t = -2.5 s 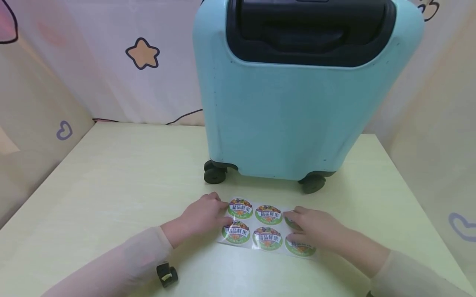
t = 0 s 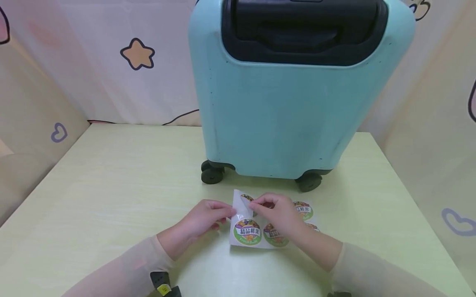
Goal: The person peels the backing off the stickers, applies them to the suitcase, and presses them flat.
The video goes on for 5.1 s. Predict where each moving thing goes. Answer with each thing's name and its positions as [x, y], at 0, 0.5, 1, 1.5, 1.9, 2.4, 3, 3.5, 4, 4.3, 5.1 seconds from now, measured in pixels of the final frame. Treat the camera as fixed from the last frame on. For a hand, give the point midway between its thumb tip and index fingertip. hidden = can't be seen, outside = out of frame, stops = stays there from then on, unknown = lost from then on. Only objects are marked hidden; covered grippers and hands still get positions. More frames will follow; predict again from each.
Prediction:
white sticker backing sheet: [274, 221] [271, 220] [265, 221] stops
oval fruit sticker: [246, 201] [251, 201] [257, 195] [260, 195] [260, 193] [255, 193] [254, 183] [253, 181] [253, 172] [261, 159] [234, 109]
left hand: [238, 208] [233, 208] [227, 207] [221, 204] [242, 193] [255, 191] [244, 185] [239, 180] [235, 171] [220, 154] [201, 102]
right hand: [251, 203] [260, 197] [270, 189] [271, 189] [270, 187] [262, 195] [268, 175] [269, 179] [271, 169] [277, 160] [254, 112]

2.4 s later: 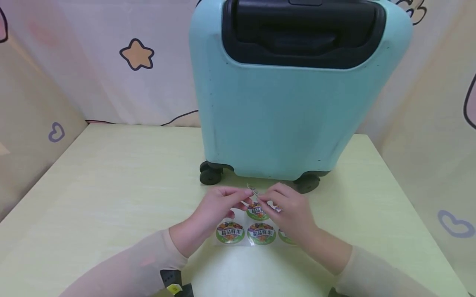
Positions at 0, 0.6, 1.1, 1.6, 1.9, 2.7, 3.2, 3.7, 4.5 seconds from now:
oval fruit sticker: [254, 194] [253, 184] [251, 182] [251, 173] [259, 161] [233, 110] [225, 96] [225, 93] [225, 92]
left hand: [253, 192] [243, 186] [238, 181] [234, 172] [219, 155] [200, 103] [201, 86] [206, 82] [211, 73]
right hand: [260, 196] [266, 176] [267, 180] [269, 170] [276, 161] [254, 113] [246, 100] [245, 97] [270, 69]

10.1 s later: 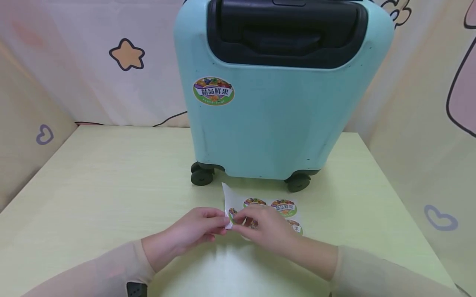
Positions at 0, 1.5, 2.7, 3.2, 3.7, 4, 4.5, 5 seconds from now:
oval fruit sticker: [234, 216] [244, 215] [252, 202] [248, 194] [253, 184] [253, 180] [265, 150] [264, 107]
left hand: [233, 217] [226, 220] [239, 201] [250, 192] [245, 185] [242, 179] [228, 149] [222, 119]
right hand: [236, 221] [254, 210] [264, 197] [256, 198] [263, 176] [268, 175] [281, 151] [282, 111]

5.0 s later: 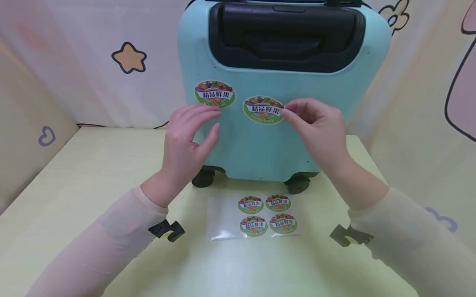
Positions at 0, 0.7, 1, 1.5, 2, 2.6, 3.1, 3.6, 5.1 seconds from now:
oval fruit sticker: [264, 110] [264, 102] [264, 102] [263, 100] [264, 100] [264, 101] [265, 100] [264, 99] hidden
left hand: [223, 122] [232, 103] [258, 83] [260, 86] [259, 73] [264, 91] [264, 82] [258, 65] unknown

